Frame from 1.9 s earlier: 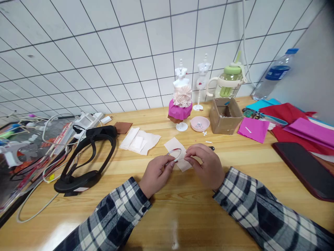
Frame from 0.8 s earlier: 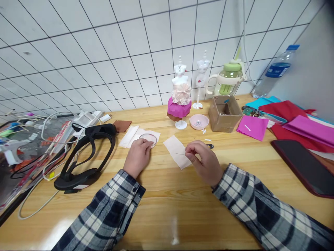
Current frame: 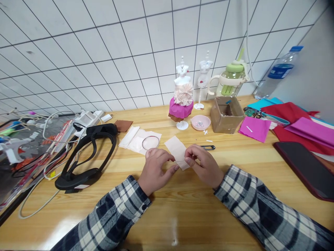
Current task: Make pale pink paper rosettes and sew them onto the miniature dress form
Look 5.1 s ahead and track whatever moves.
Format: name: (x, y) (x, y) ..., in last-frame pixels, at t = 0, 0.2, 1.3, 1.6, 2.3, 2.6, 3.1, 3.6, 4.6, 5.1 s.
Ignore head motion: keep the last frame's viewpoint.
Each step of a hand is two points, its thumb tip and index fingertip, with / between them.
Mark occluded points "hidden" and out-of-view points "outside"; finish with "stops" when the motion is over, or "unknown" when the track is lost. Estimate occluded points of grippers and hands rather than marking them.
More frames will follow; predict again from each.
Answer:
narrow white tape strip: (182, 160) (181, 160) (179, 159) (182, 163) (174, 162) (176, 164) stops
left hand: (178, 166)/(174, 162) (175, 164)/(175, 163) (179, 164)/(184, 166) (180, 168)/(183, 165) (173, 162)/(174, 165) (175, 166)/(176, 170) (174, 168)/(176, 171) (175, 166)/(175, 171) (177, 164)/(177, 168) (175, 165)/(177, 168)
right hand: (186, 158)/(187, 161) (186, 158)/(187, 161) (184, 162)/(181, 161) (184, 162)/(184, 164) (180, 167)/(174, 162) (180, 166)/(177, 165) (181, 167)/(180, 168) (181, 166)/(179, 166) stops

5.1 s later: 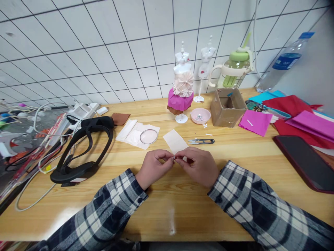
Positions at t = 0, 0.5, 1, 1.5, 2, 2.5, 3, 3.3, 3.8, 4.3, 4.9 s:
narrow white tape strip: (174, 158) (175, 160) (175, 157) (175, 159) (176, 159) (177, 159) (174, 156) (175, 157) (180, 155) (182, 153) (184, 153)
right hand: (178, 160)/(176, 158) (179, 160)/(178, 162) (178, 159)/(174, 158) (178, 160)/(176, 159) (179, 159)/(178, 160) (179, 158)/(178, 159) (178, 160)/(176, 158) (178, 159)/(177, 158) (184, 152)/(185, 153) (188, 149)/(188, 150) (190, 148)/(190, 148)

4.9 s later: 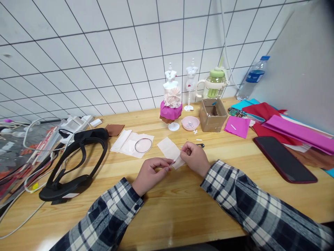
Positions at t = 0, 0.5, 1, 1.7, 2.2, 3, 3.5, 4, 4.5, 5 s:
narrow white tape strip: (177, 158) (177, 158) (178, 155) (199, 105) (210, 110) hidden hidden hidden hidden hidden
left hand: (171, 168)/(171, 170) (170, 168)/(170, 171) (170, 169)/(170, 172) (168, 162)/(166, 166) (170, 164)/(170, 166) (167, 161)/(169, 163) (169, 162)/(172, 165) (164, 163)/(164, 168) (169, 164)/(173, 161) (169, 166)/(173, 163)
right hand: (183, 154)/(183, 154) (183, 154)/(183, 154) (185, 151)/(185, 151) (204, 105)/(204, 105) (216, 109)/(216, 108) (183, 149)/(180, 147) (170, 162)/(173, 161) (182, 156)/(179, 159) (178, 163)/(178, 165) (179, 164)/(178, 166)

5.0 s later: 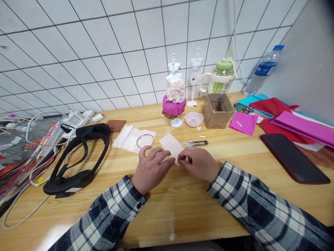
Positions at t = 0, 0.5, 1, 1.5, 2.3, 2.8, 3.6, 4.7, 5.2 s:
pale pink paper strip: (173, 149) (173, 149) (173, 149) (173, 149) (184, 158) (184, 158) (184, 158) (172, 148) (173, 144)
left hand: (171, 163)/(176, 161) (172, 160)/(175, 166) (175, 162)/(177, 164) (175, 162)/(176, 164) (172, 158)/(171, 153) (187, 148)/(184, 147) (187, 151)/(187, 145) (172, 164)/(172, 152) (174, 160)/(175, 162)
right hand: (181, 162)/(180, 163) (183, 155)/(179, 154) (179, 159)/(178, 159) (178, 161)/(175, 159) (193, 139)/(191, 140) (192, 137)/(192, 138) (198, 133)/(197, 135) (178, 162)/(177, 162) (179, 161)/(180, 161)

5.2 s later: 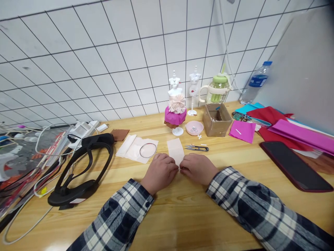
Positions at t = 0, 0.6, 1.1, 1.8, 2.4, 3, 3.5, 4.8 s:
pale pink paper strip: (176, 153) (175, 151) (176, 153) (175, 154) (176, 156) (176, 155) (176, 157) (178, 163)

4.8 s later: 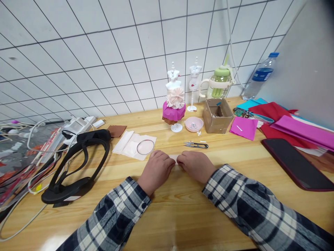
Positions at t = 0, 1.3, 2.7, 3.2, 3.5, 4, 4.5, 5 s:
pale pink paper strip: (175, 160) (176, 164) hidden (180, 163) (179, 162) (182, 164) (188, 171) (186, 169)
black thread snips: (196, 144) (196, 144) (196, 144) (196, 145) (193, 155) (194, 159) stops
small white tie piece: hidden hidden hidden hidden hidden (191, 142) (189, 146) (179, 152)
left hand: (174, 163)/(174, 165) (174, 164)/(173, 166) (175, 166)/(177, 168) (174, 167)/(175, 169) (173, 166)/(174, 168) (176, 168)/(177, 169) (181, 172)/(183, 172) (181, 172)/(182, 171)
right hand: (181, 162)/(182, 165) (180, 163)/(181, 165) (178, 165)/(179, 166) (195, 147)/(199, 145) (193, 156)/(196, 152) (193, 141)/(193, 143) (191, 147)/(192, 149) (181, 152)/(177, 153)

